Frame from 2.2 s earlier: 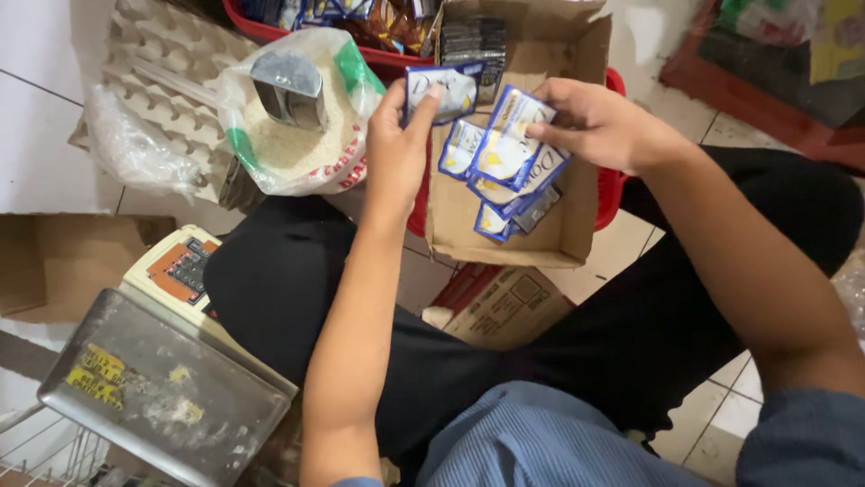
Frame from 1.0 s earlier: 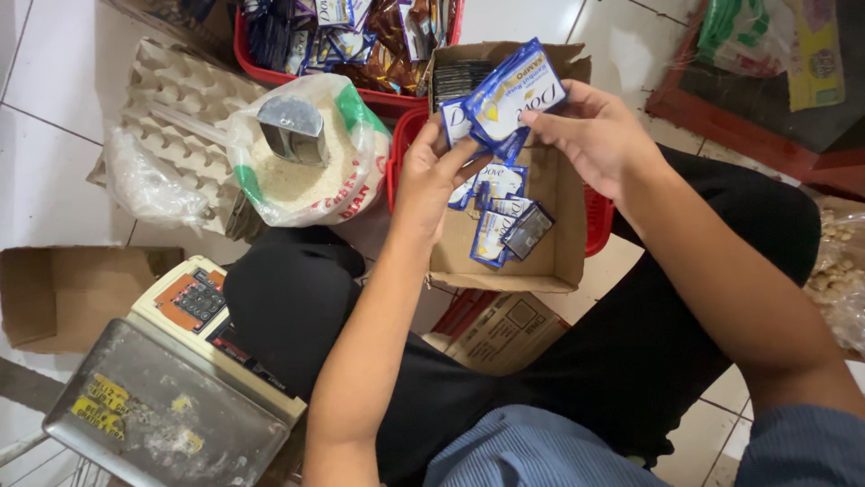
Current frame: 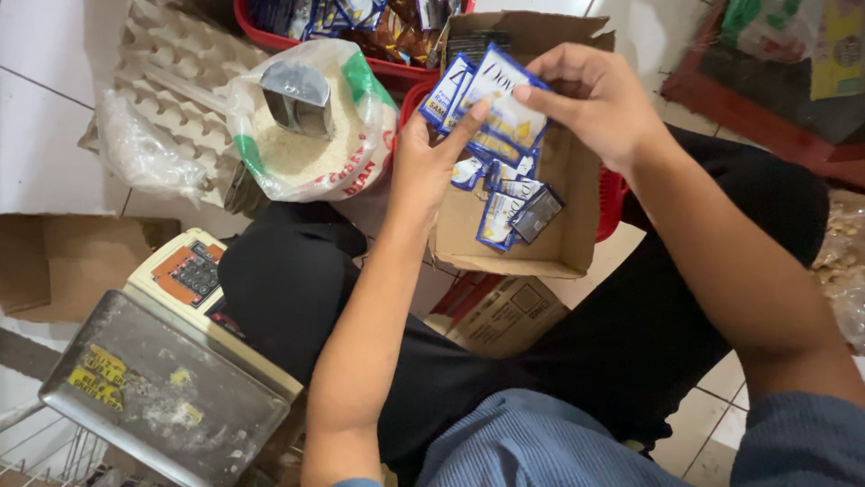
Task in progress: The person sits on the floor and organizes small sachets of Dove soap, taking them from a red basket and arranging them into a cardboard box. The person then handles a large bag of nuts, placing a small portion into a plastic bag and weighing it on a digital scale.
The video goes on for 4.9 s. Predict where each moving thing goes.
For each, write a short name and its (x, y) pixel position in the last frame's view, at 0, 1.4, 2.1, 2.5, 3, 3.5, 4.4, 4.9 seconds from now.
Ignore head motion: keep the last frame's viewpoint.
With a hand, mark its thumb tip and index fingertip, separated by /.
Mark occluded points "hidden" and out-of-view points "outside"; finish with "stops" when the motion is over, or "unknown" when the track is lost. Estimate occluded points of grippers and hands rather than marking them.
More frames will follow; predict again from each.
bunch of blue and white Dove sachets: (492, 101) (398, 89) (397, 84) (406, 82) (474, 104) (400, 58) (405, 60) (409, 60)
left hand: (480, 108)/(476, 99) (395, 83)/(389, 66) (395, 79)/(389, 63) (402, 77)/(396, 63) (470, 100)/(469, 101) (372, 46)/(388, 37) (382, 48)/(394, 40) (386, 49)/(397, 36)
right hand: (521, 96)/(522, 85) (482, 114)/(507, 79) (470, 110)/(512, 64) (477, 129)/(527, 69) (498, 132)/(503, 84) (519, 111)/(525, 100) (477, 113)/(514, 90) (476, 108)/(515, 77)

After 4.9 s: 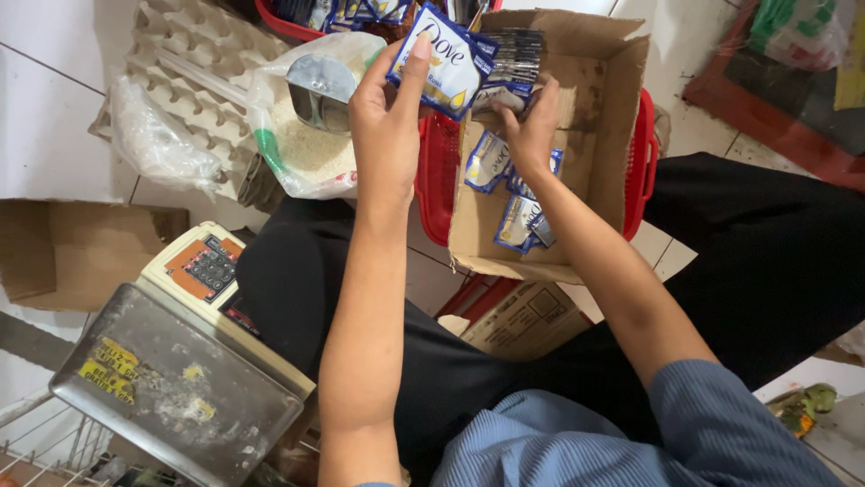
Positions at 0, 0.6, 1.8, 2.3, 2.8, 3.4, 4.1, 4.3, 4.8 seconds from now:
bunch of blue and white Dove sachets: (443, 61) (444, 68) (429, 72) (442, 65) (449, 68) (503, 81) (499, 111) (496, 112) (504, 109)
left hand: (422, 50)/(431, 35) (431, 48)/(436, 40) (434, 45)/(439, 41) (433, 48)/(439, 42) (437, 45)/(444, 44) (460, 69)/(450, 47) (466, 76)/(471, 64) (472, 78)/(476, 65) (484, 86)/(487, 75)
right hand: (496, 106)/(537, 76) (518, 107)/(551, 86) (495, 117)/(527, 87) (496, 116)/(526, 89) (515, 121)/(561, 72) (517, 88)/(520, 75) (509, 120)/(532, 109) (512, 125)/(536, 112) (499, 152)/(510, 139)

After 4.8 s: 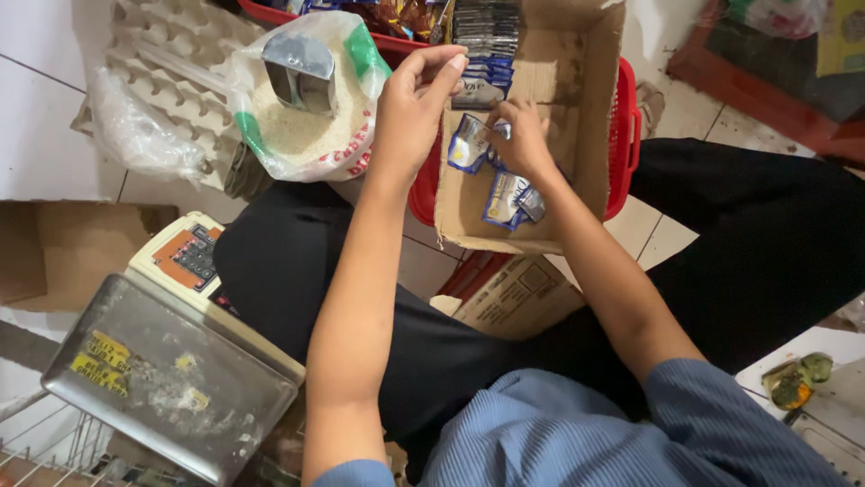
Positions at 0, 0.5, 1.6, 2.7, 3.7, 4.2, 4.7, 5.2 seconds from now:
blue and white Dove sachet: (469, 142) (484, 118) (454, 61) (453, 57) (467, 77) (476, 109) (471, 106) (473, 97)
left hand: (459, 63)/(463, 52) (499, 115)/(486, 93) (457, 56)/(454, 50) (458, 56)/(455, 51) (463, 72)/(462, 61) (436, 73)/(431, 61) (443, 71)/(441, 61) (450, 69)/(450, 58)
right hand: (484, 136)/(495, 122) (500, 90)/(503, 85) (483, 105)/(502, 86) (481, 107)/(524, 61) (503, 74)/(497, 50) (502, 112)/(505, 103) (475, 121)/(507, 94) (478, 113)/(509, 81)

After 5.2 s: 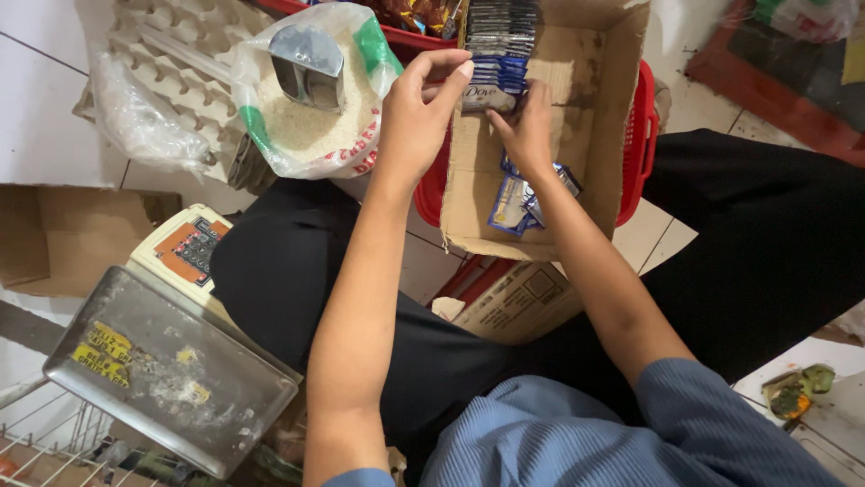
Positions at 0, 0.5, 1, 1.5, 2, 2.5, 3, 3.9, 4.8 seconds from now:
blue and white Dove sachet: (511, 164) (511, 164) (525, 155) (513, 163) (549, 157) (554, 135) (555, 127) (459, 42) (466, 36)
left hand: (467, 70)/(467, 58) (475, 68)/(475, 55) (499, 82)/(501, 73) (491, 85)/(494, 74) (516, 125)/(500, 119) (518, 110)/(512, 101) (521, 116)/(501, 80) (447, 41)/(435, 25) (458, 43)/(448, 25)
right hand: (490, 112)/(523, 81) (493, 122)/(528, 82) (528, 166)/(528, 133) (518, 173)/(515, 142) (540, 161)/(540, 122) (551, 128)/(552, 105) (549, 113)/(557, 57) (502, 122)/(501, 108) (488, 104)/(543, 63)

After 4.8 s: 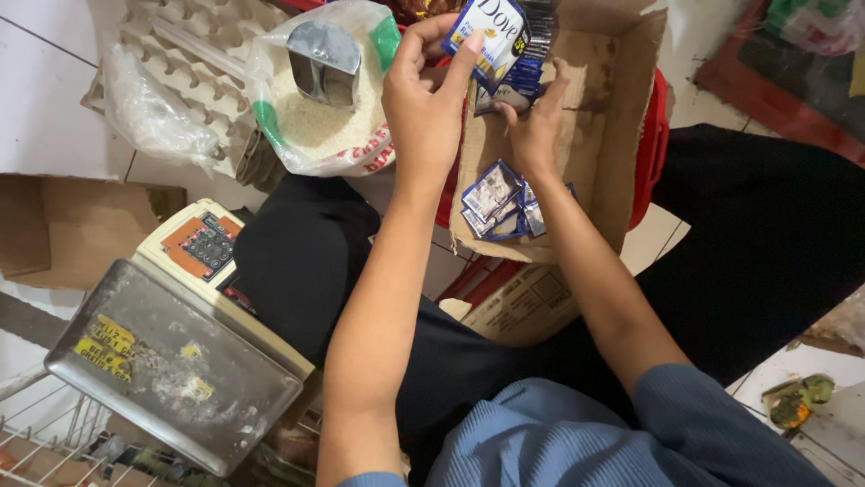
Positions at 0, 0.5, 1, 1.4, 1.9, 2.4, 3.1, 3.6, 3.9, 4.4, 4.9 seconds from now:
blue and white Dove sachet: (489, 34) (489, 33) (517, 80) (508, 110) (501, 104) (488, 104) stops
cardboard tray of bagged nuts: hidden hidden hidden hidden hidden outside outside (802, 298) (810, 305) (774, 298) outside
left hand: (475, 41)/(464, 23) (475, 38)/(464, 22) (496, 81)/(487, 63) (480, 100)/(469, 85) (476, 103)/(467, 91) (630, 148)/(657, 102) (792, 336)/(864, 329) (756, 307)/(811, 291) (735, 291)/(777, 273) (714, 283)/(733, 258) (812, 295)/(835, 276)
right hand: (497, 102)/(555, 61) (500, 120)/(545, 82) (558, 87)/(546, 72) (517, 123)/(528, 111) (510, 117)/(537, 103) (655, 145)/(718, 108) (783, 320)/(846, 331) (732, 300)/(745, 290) (750, 324)/(754, 319) (743, 347)/(745, 346) outside

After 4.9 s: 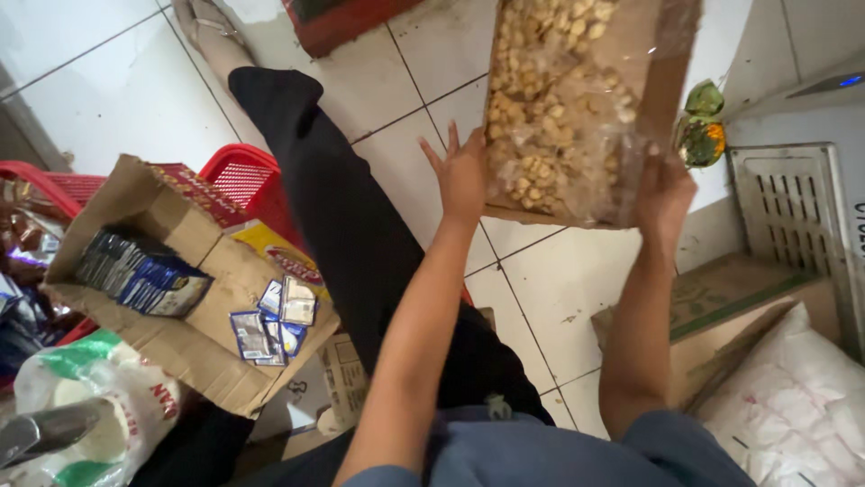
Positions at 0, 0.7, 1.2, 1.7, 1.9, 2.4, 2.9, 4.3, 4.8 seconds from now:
cardboard tray of bagged nuts: (581, 101) (362, 177) (160, 284) (137, 264) (121, 261) (141, 265) (116, 278) (119, 284) (120, 290)
left hand: (489, 158)/(480, 131) (91, 308)/(84, 290) (67, 410)/(82, 411) (113, 391)/(115, 387) (119, 382)/(128, 380) (122, 359)/(127, 364) (156, 348)/(111, 347) (176, 339)/(116, 339) (180, 334)/(108, 342)
right hand: (652, 148)/(650, 159) (448, 156)/(440, 137) (221, 256)/(221, 231) (196, 218)/(191, 213) (123, 178)/(121, 176) (141, 199)/(140, 167) (127, 315)/(68, 277) (133, 285)/(11, 281) (129, 317)/(107, 324)

